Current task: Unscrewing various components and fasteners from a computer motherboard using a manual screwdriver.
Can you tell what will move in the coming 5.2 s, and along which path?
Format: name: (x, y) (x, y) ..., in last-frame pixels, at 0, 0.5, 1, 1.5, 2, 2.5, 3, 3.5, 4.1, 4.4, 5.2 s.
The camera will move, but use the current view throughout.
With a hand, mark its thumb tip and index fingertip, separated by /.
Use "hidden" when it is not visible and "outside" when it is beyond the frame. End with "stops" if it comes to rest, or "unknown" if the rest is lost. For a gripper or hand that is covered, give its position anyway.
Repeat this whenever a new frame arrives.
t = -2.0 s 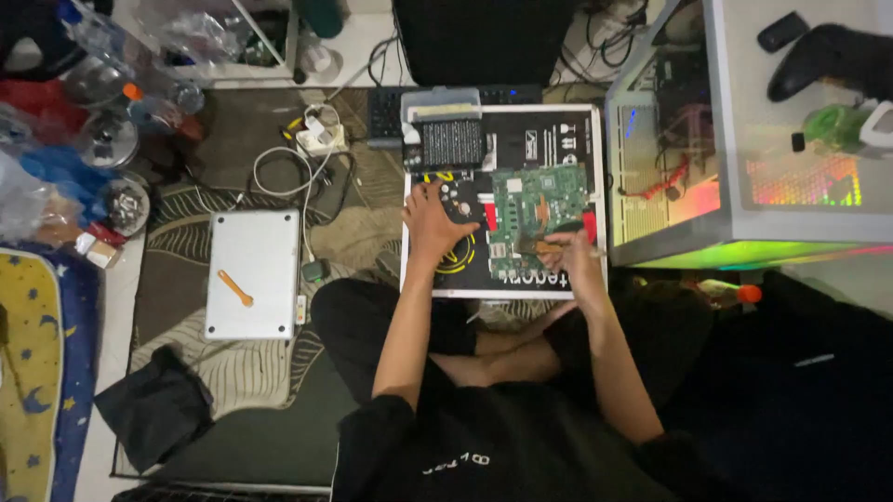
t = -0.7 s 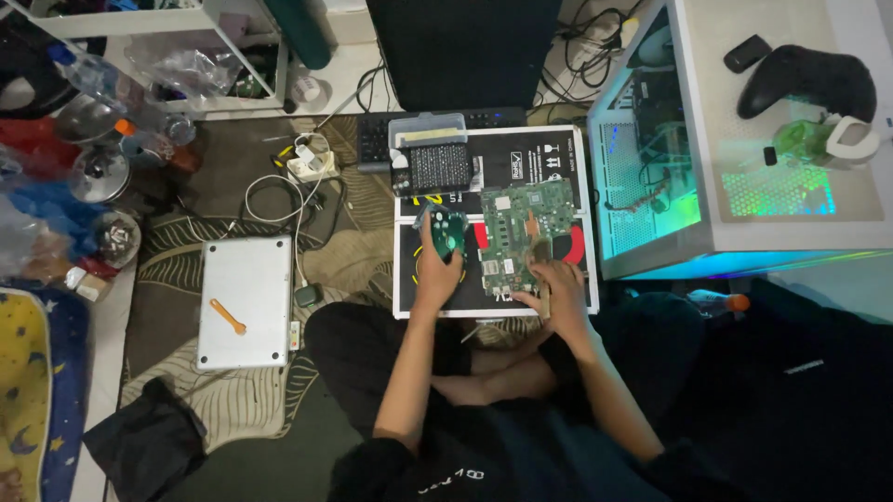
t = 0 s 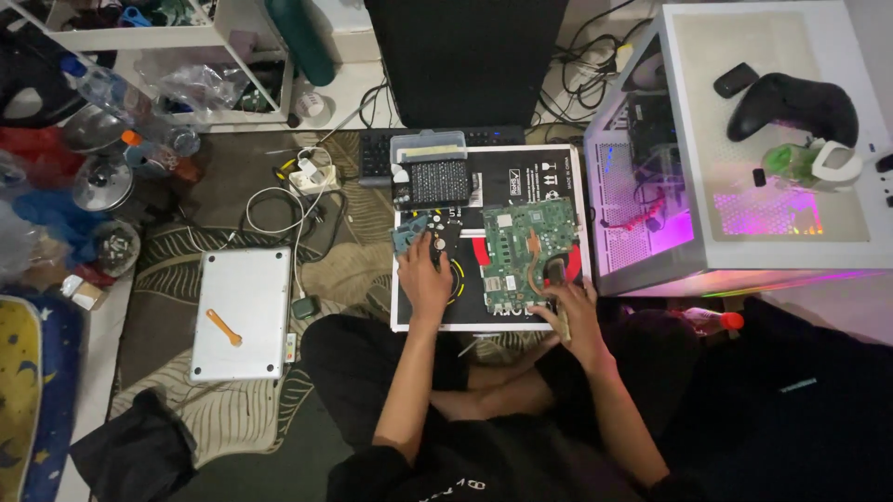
green motherboard: (530, 257) (533, 257) (527, 265) (523, 271) (520, 271) stops
wooden-handled brush: (560, 304) (581, 312) (569, 294) (549, 265) stops
left hand: (446, 257)/(430, 235) (469, 257)/(477, 257) (500, 287)/(490, 259) (495, 293)/(483, 260) (489, 294)/(485, 260) (495, 287)/(489, 247) (487, 290)/(492, 253) (490, 280)/(489, 254) (495, 289)/(491, 255) stops
right hand: (528, 313)/(543, 293) (538, 315)/(562, 300) (551, 280)/(539, 276) (528, 252)/(517, 265) (537, 254)/(521, 268) (529, 248)/(518, 256) (530, 253)/(515, 259) (531, 252)/(519, 260) (521, 255)/(515, 271) stops

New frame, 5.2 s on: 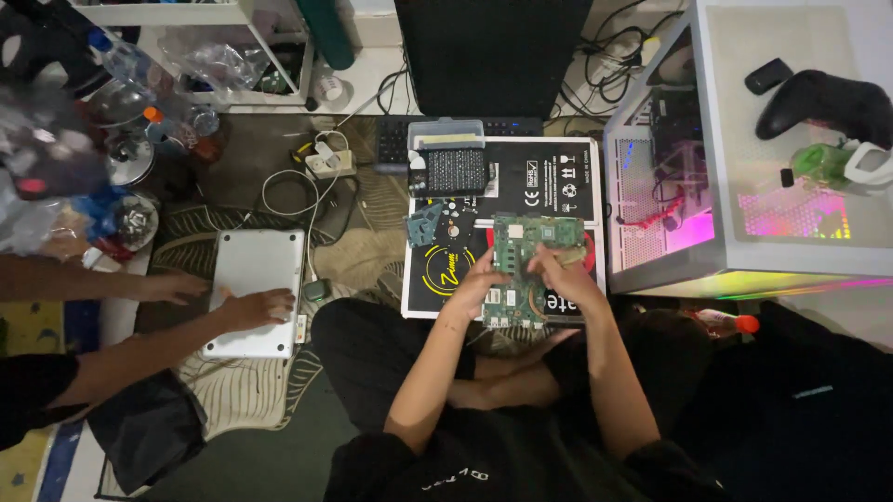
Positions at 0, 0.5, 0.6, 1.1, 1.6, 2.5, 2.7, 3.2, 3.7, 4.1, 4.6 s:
right hand: (539, 247)/(530, 270) (545, 244)/(528, 254) (541, 249)/(527, 266) (546, 243)/(531, 260) (548, 242)/(532, 262) (550, 243)/(534, 255) (553, 242)/(535, 256) (556, 241)/(535, 256) (558, 243)/(537, 258) (552, 243)/(534, 264) (548, 243)/(532, 259)

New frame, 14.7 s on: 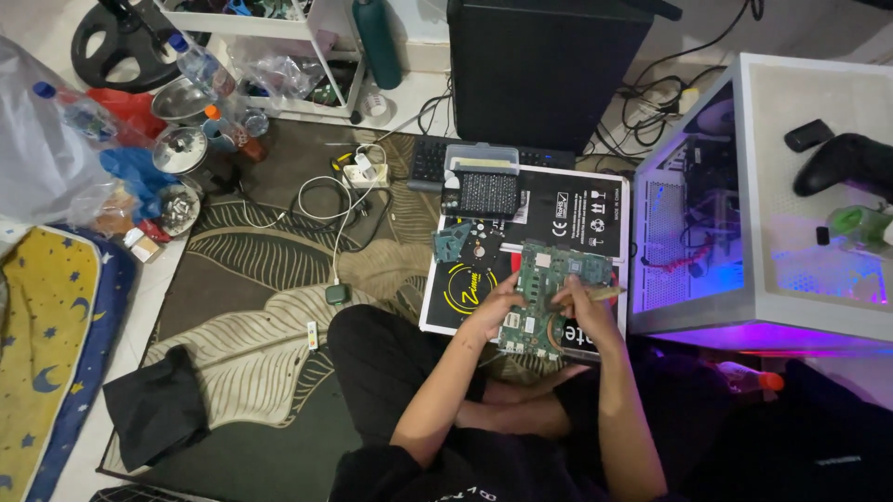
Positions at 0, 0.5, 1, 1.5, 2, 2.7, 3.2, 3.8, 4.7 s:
wooden-handled brush: (586, 294) (586, 296) (587, 296) (590, 298) (588, 299) (582, 300) (573, 298) (559, 292) (585, 301)
right hand: (574, 277)/(556, 298) (568, 278)/(554, 294) (572, 276)/(553, 285) (575, 279)/(559, 283) (567, 283)/(554, 295) (560, 289)/(551, 305) (550, 286)/(537, 302) (537, 276)/(533, 304) (576, 277)/(550, 293)

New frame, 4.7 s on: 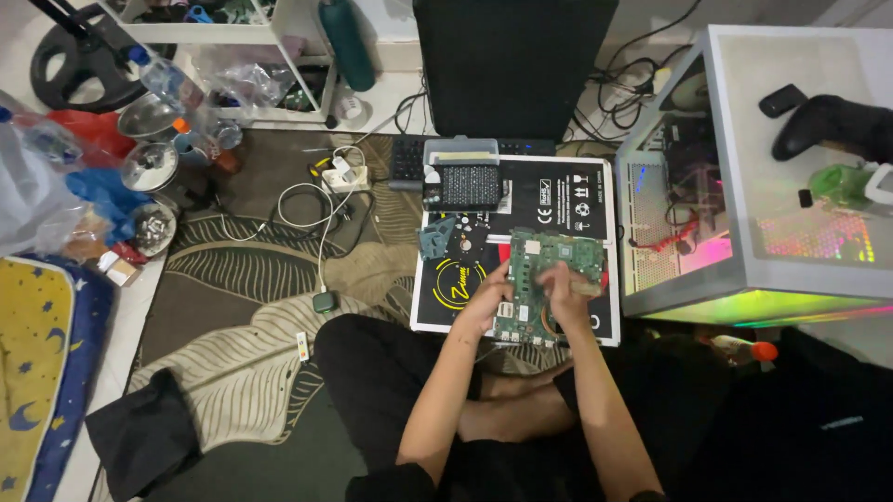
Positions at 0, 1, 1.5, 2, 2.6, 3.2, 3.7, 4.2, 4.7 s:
left hand: (508, 301)/(517, 260) (510, 299)/(518, 259) (521, 293)/(517, 262) (517, 287)/(517, 264) (514, 284)/(516, 262) (514, 283)/(515, 260) (514, 282)/(516, 258) (512, 281)/(512, 254) (520, 285)/(520, 261)

